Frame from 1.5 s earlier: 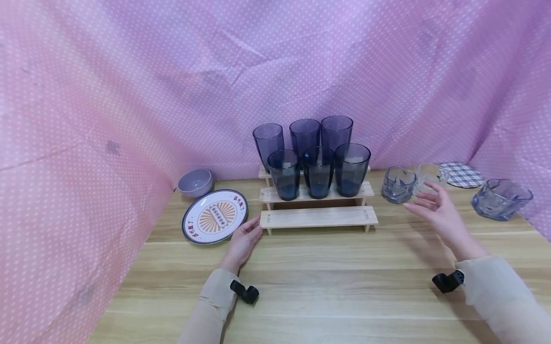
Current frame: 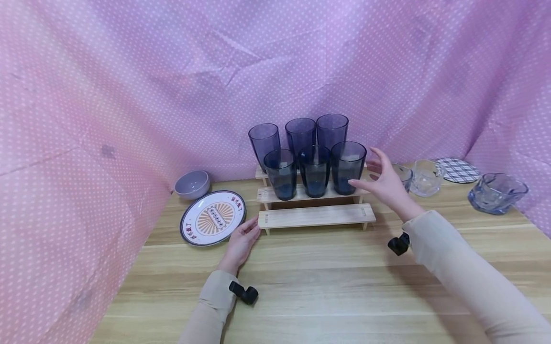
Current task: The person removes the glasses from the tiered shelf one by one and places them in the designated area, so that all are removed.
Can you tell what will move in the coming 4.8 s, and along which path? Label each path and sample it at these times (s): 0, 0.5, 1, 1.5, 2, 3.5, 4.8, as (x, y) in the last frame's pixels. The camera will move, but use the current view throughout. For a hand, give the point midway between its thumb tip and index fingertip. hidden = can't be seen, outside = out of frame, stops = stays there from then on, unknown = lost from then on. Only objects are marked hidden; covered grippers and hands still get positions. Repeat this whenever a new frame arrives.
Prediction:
smoky gray tall glass: (347, 168) (347, 168) (347, 168) (347, 168) (348, 169) (389, 169) (452, 191)
right hand: (362, 162) (355, 160) (352, 162) (351, 162) (350, 162) (393, 163) (462, 181)

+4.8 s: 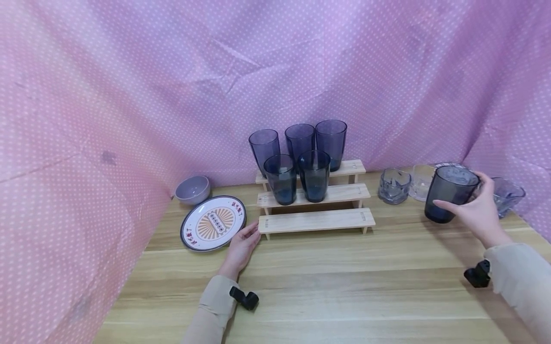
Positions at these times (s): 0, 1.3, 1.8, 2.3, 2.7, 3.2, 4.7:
smoky gray tall glass: (449, 194) (462, 196) (464, 194) stops
right hand: (459, 185) (470, 189) (474, 190) (478, 189) (477, 187) (477, 189) (414, 197)

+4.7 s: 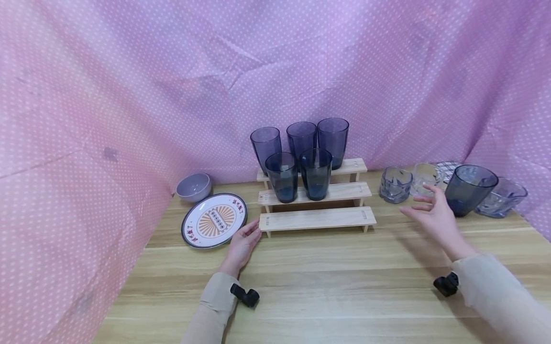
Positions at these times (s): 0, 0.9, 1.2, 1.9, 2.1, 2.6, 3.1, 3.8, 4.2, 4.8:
right hand: (415, 196) (357, 176) (345, 170) (327, 167) (324, 167) (323, 169) (320, 170) (318, 171) (320, 172) (324, 176)

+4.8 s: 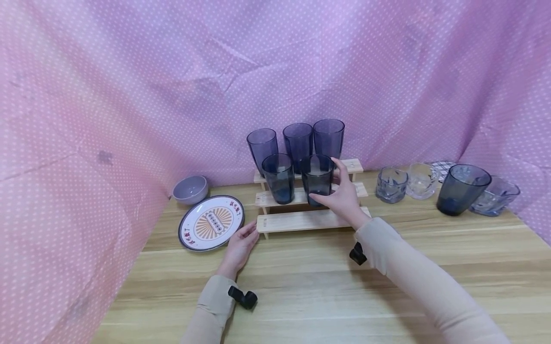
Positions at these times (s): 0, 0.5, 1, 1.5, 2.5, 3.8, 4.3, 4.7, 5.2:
smoky gray tall glass: (318, 180) (323, 178) (341, 183) (360, 189) (407, 199) (426, 197) (426, 194) stops
right hand: (320, 177) (326, 175) (346, 180) (366, 187) (417, 193) (437, 192) (438, 189) stops

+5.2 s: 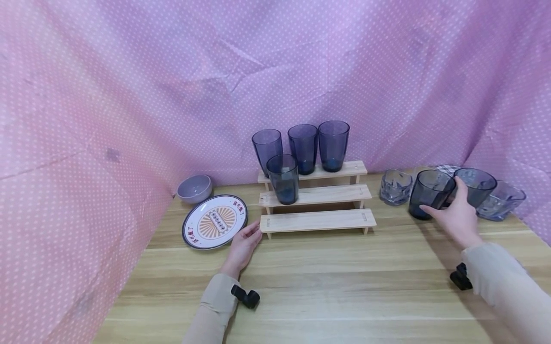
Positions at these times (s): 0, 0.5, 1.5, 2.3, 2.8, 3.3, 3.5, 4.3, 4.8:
right hand: (443, 191) (442, 197) (367, 198) (313, 187) (296, 179) (285, 177) (285, 177) (285, 177) (289, 180)

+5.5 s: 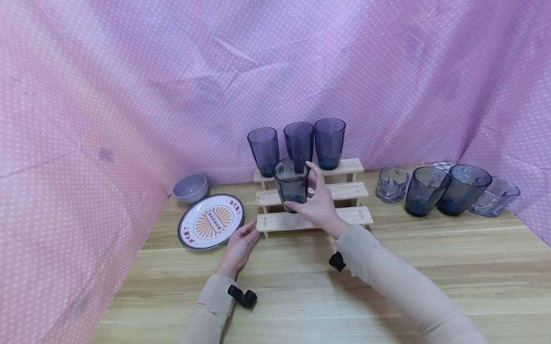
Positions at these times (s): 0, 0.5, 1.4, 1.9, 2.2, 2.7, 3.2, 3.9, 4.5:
smoky gray tall glass: (292, 184) (323, 190) (381, 194) (395, 199) (395, 202) (392, 203) (391, 197) stops
right hand: (295, 183) (328, 188) (388, 193) (404, 193) (403, 194) (398, 195) (399, 195) (402, 193) (403, 191)

